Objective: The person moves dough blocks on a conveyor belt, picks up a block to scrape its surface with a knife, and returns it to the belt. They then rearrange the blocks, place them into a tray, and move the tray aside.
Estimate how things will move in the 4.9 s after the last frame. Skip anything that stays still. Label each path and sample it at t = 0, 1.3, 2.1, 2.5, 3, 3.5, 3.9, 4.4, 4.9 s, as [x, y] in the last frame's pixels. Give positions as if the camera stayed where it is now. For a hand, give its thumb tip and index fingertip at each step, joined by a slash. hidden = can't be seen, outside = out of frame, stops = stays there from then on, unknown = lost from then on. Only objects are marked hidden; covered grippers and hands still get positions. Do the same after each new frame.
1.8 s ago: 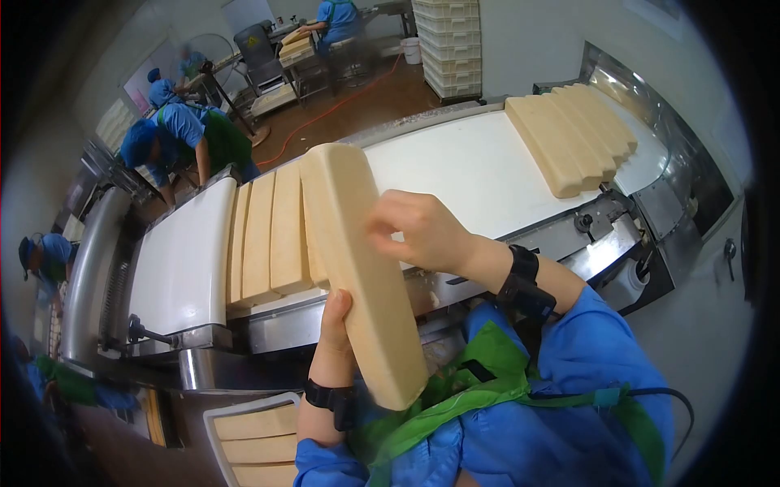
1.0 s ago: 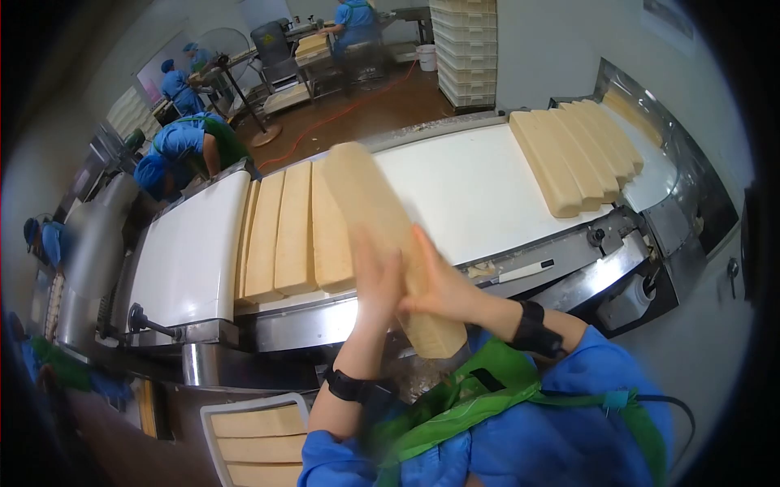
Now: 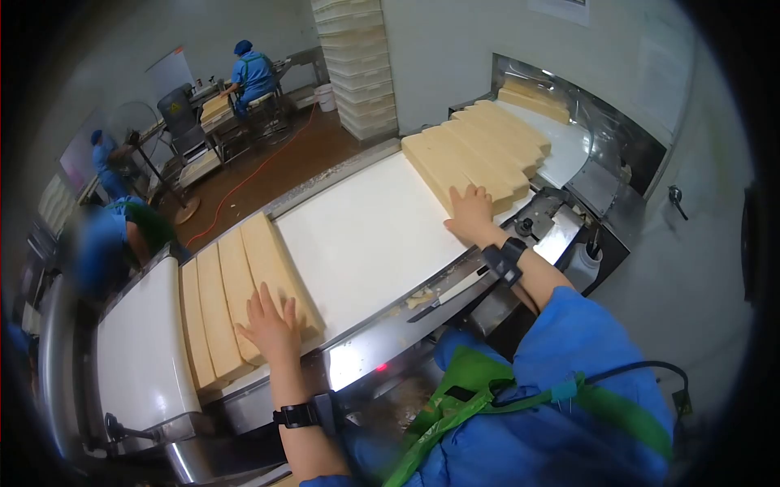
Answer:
long pale dough block: [435, 174] [358, 237] [358, 237] [288, 256] [266, 278] [246, 295] stops
long pale dough block: [458, 167] [452, 172] [378, 222] [326, 246] [297, 256] [306, 248] stops
long pale dough block: [479, 158] [479, 158] [456, 173] [357, 224] [340, 231] stops
long pale dough block: [497, 145] [497, 145] [497, 145] [497, 145] [497, 145] [488, 147] [453, 179] [336, 242] [336, 242]
long dough block with blemishes: hidden [504, 142] [504, 142] [504, 142] [504, 142] [504, 142] [504, 142] [491, 143] [469, 155]
left hand: [290, 303]/[262, 286] [364, 306]/[335, 274] [375, 309]/[347, 274] [369, 314]/[333, 276] [337, 326]/[303, 288] [352, 315]/[326, 278] [365, 309]/[335, 269] [382, 309]/[358, 268] [378, 310]/[347, 274]
right hand: [450, 222]/[456, 192] [461, 218]/[471, 189] [470, 191]/[467, 182] [373, 245]/[359, 232] [395, 222]/[394, 194] [474, 184]/[487, 166] [472, 196]/[455, 200] [487, 166]/[502, 148] [466, 151]/[463, 148]

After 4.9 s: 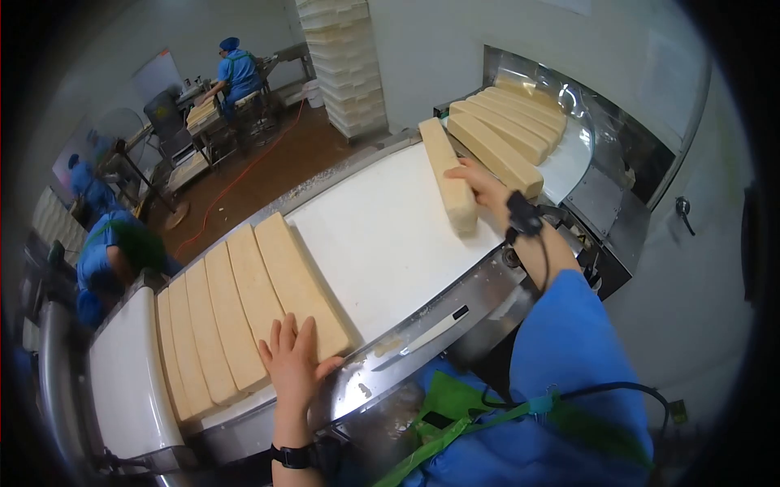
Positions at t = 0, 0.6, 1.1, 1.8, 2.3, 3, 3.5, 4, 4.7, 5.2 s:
long dough block with blemishes: [447, 177] [285, 367] [263, 408] [306, 308] [300, 296] [278, 299] [278, 299] [278, 299] [268, 307] [208, 335]
left hand: [340, 359]/[305, 322] [264, 357]/[282, 322] [235, 372]/[258, 334] [285, 307]/[267, 287] [322, 354]/[296, 322] [319, 364]/[293, 334] [310, 362]/[286, 340] [299, 364]/[278, 347] [270, 347]/[256, 331] [183, 331]/[193, 307]
right hand: [446, 168]/[444, 163] [342, 366]/[310, 338] [357, 449]/[311, 422] [327, 315]/[312, 278] [314, 273]/[308, 261] [307, 309]/[306, 302] [301, 317]/[299, 311] [268, 283]/[269, 278] [262, 308]/[276, 288] [248, 366]/[229, 308]

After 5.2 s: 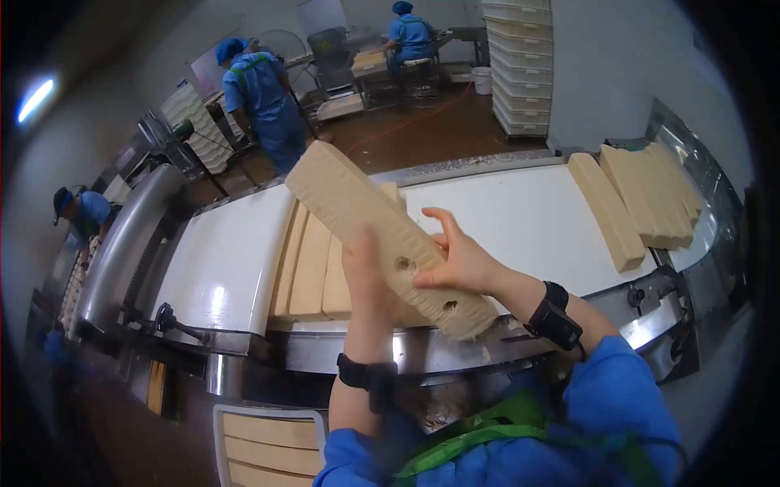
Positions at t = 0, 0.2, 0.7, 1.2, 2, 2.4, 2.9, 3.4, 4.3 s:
long dough block with blemishes: [390, 241] [383, 215] [277, 244] [279, 240] hidden hidden hidden hidden hidden
long pale dough block: [606, 211] [606, 211] [606, 211] [606, 211] [606, 211] [588, 208] [536, 227] [351, 272] [316, 245]
long pale dough block: hidden hidden hidden hidden hidden [627, 195] [627, 195] [622, 213] [351, 245]
left hand: [366, 227]/[377, 211] [352, 220]/[385, 202] [279, 270]/[292, 257] [300, 265]/[287, 264] [329, 269]/[300, 248] [398, 304]/[381, 255] [385, 334]/[355, 283] [389, 338]/[362, 284] [336, 293]/[305, 274]
right hand: [418, 285]/[418, 226] [441, 296]/[413, 254] [365, 64]/[384, 33] [261, 216]/[244, 213] [274, 111]/[269, 89] [588, 225]/[589, 200] [572, 240]/[552, 235] [581, 222]/[591, 199] [596, 246]/[597, 221]

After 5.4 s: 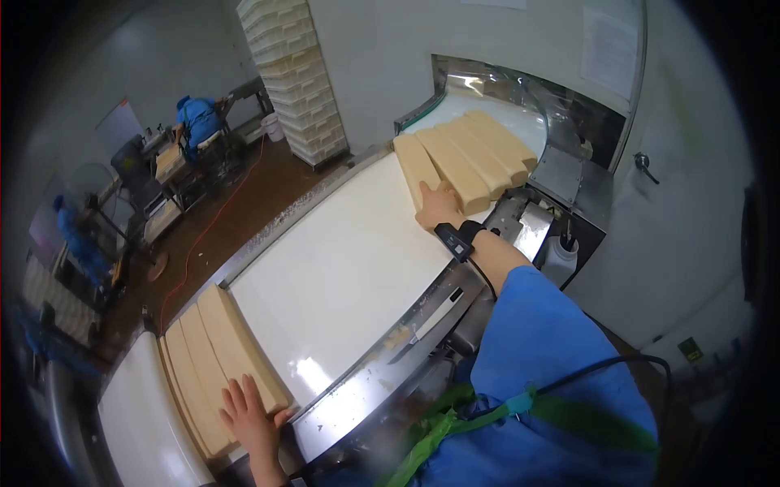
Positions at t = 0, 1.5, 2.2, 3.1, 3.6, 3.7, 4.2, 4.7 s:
long pale dough block: [420, 177] [259, 343] [251, 351] [222, 359] [221, 364] [221, 364] [221, 364] hidden
long pale dough block: [453, 168] [453, 168] [453, 168] [251, 340] [240, 341] [240, 341] [240, 341] hidden
long pale dough block: [475, 158] [427, 180] [319, 269] [275, 316] [264, 317] [264, 317] [264, 317] hidden
long pale dough block: [491, 151] [491, 151] [446, 168] [299, 286] [295, 299] stops
long pale dough block: [505, 141] [505, 141] [505, 141] [505, 141] [505, 141] [505, 141] [453, 156] [296, 303]
left hand: [290, 415]/[242, 381] [312, 411]/[262, 376] [308, 413]/[260, 378] [301, 405]/[254, 368] [329, 383]/[289, 338] [325, 377]/[284, 336] [335, 365]/[303, 327] [328, 366]/[297, 334]
right hand: [424, 213]/[427, 183] [425, 206]/[428, 180] [459, 203]/[459, 170] [321, 310]/[306, 285] [327, 300]/[320, 275] [357, 259]/[350, 226] [474, 189]/[477, 164] [303, 282]/[291, 260]

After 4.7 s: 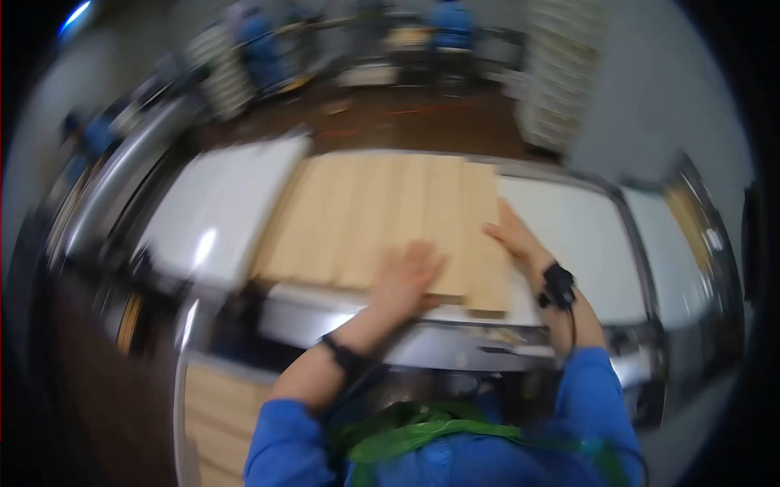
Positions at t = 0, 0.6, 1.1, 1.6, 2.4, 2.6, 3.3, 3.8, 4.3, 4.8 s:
long pale dough block: [485, 239] [445, 234] stops
long pale dough block: hidden [220, 444] [235, 432] [137, 405] [483, 227] stops
left hand: [436, 302]/[444, 258] [213, 438]/[191, 440] [226, 430]/[213, 440] [155, 433]/[125, 415] [393, 368]/[388, 368] [396, 361]/[394, 364] [404, 349]/[408, 354] stops
right hand: [485, 225]/[487, 199] [447, 232]/[455, 210] [430, 244]/[440, 222] [247, 441]/[203, 364] [481, 223]/[483, 204] [480, 220]/[481, 204] [484, 216]/[484, 203] stops

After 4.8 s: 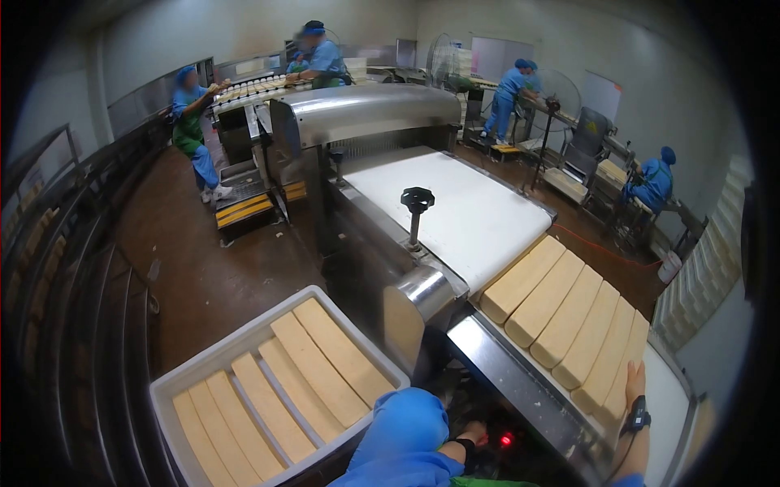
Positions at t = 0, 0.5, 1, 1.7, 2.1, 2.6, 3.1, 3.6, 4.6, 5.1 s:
long pale dough block: hidden hidden hidden hidden [688, 427] [644, 379] stops
left hand: [484, 424]/[488, 431] [486, 427]/[488, 432] [478, 429]/[478, 434] [444, 419]/[446, 427] [455, 422]/[457, 431] [483, 424]/[486, 431] [494, 431]/[492, 438] [526, 469]/[528, 464] [577, 398]/[605, 358] [579, 404]/[608, 366]
right hand: [632, 362]/[635, 356] [632, 361]/[634, 356] [643, 397]/[657, 387] unknown

